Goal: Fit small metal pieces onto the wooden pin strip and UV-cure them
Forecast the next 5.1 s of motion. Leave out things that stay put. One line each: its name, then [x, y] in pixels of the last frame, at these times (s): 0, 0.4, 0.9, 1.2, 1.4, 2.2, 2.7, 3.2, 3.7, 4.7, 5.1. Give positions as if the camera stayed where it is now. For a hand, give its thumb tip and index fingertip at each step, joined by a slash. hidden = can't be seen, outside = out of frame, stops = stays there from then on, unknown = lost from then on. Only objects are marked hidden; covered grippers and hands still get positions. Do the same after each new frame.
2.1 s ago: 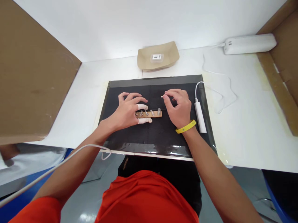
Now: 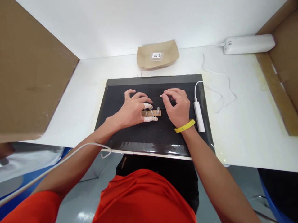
left hand: [154, 117]/[151, 110] [153, 115]/[153, 109] [154, 116]/[153, 109] [153, 121]/[151, 107] [151, 122]/[148, 109] [142, 116]/[145, 112] [141, 115]/[144, 113] [141, 115]/[144, 113] [141, 116]/[144, 114] [150, 122]/[146, 111] [154, 119]/[154, 109]

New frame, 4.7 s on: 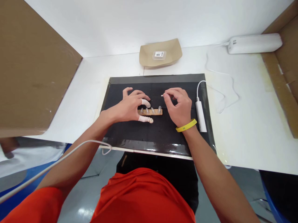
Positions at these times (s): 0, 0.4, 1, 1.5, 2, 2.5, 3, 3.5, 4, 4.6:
left hand: [151, 121]/[148, 109] [155, 118]/[155, 108] [159, 115]/[161, 104] [153, 116]/[151, 110] [151, 113]/[150, 111] [147, 113]/[148, 112] [147, 112]/[149, 112] [148, 112]/[152, 111] [147, 112]/[153, 111] [149, 113]/[152, 113]

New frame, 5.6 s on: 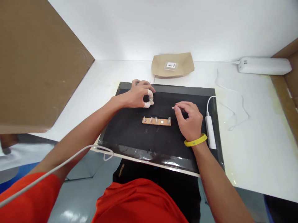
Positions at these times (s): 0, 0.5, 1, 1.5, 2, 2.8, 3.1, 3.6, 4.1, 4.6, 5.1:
small white stick: [173, 108] [170, 109] [170, 109] [170, 109] [171, 109] [173, 98] [174, 99] [168, 106] [174, 99] [168, 107] [169, 105]
small translucent gray piece: [152, 101] [151, 103] [151, 104] [150, 105] [151, 104] [161, 104] [161, 106] [161, 107] [161, 107] stops
left hand: [150, 104]/[149, 102] [153, 106]/[156, 99] [150, 107]/[153, 98] [150, 109]/[149, 104] [152, 108]/[152, 103] [160, 105]/[160, 106] [160, 107]/[161, 108] stops
right hand: [176, 106]/[174, 107] [173, 108]/[171, 109] [173, 108]/[171, 109] [173, 109]/[171, 109] [174, 108]/[172, 108] [174, 98]/[172, 97] [175, 101]/[174, 98] [169, 106]/[170, 97] [175, 101]/[172, 98] [170, 106]/[167, 104] [171, 105]/[169, 103]

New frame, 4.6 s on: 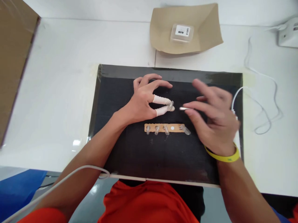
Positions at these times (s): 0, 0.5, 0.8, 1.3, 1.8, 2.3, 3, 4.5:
small white stick: [183, 109] [185, 106] [185, 108] [198, 98] [199, 99] [190, 125] [206, 143] [219, 136]
small translucent gray piece: [171, 106] [172, 106] [172, 106] [172, 104] [171, 104] [170, 108] [187, 132] [178, 127]
left hand: [169, 105]/[169, 106] [169, 105]/[170, 106] [169, 106]/[169, 106] [170, 105]/[169, 106] [169, 106]/[168, 105] [173, 111]/[172, 112] [190, 131]/[177, 132] [172, 125]/[168, 130]
right hand: [187, 107]/[183, 105] [189, 106]/[185, 103] [189, 107]/[186, 103] [197, 104]/[191, 98] [197, 104]/[192, 100] [197, 122]/[192, 119] [207, 144]/[207, 152] [219, 139]/[219, 134]

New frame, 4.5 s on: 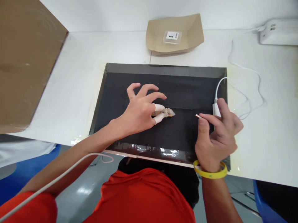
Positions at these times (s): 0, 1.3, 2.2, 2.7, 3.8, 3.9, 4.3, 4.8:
left hand: [161, 110]/[157, 115] [162, 110]/[160, 115] [163, 111]/[159, 114] [167, 117]/[161, 109] [176, 118]/[166, 112] [175, 117]/[167, 112] [172, 115]/[169, 110] [171, 117]/[169, 110]

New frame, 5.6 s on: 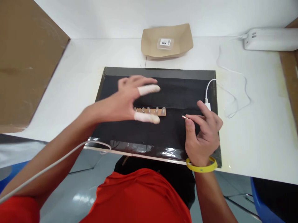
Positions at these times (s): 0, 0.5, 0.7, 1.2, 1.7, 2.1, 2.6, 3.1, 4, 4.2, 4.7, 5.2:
small white stick: [185, 118] [182, 121] [180, 115] [174, 103] [169, 94] [173, 94] stops
white corded UV lamp: [208, 107] [208, 107] [208, 107] [208, 107] [208, 107] [205, 119] [208, 121] [210, 133] [187, 148] [188, 149] [183, 149] [195, 148]
left hand: [158, 119]/[160, 92] [123, 113]/[123, 103] [135, 120]/[132, 107] [134, 117]/[133, 109] [136, 116]/[135, 111] [134, 120]/[136, 104] [114, 90]/[123, 83] unknown
right hand: [187, 119]/[184, 116] [188, 121]/[183, 120] [178, 126]/[181, 127] [178, 131]/[183, 131] [171, 91]/[170, 91] [202, 116]/[211, 107] [210, 120]/[233, 102] [200, 139]/[252, 135] [179, 165]/[195, 166] [164, 170]/[184, 166] outside/[237, 203] [234, 146]/[217, 137]

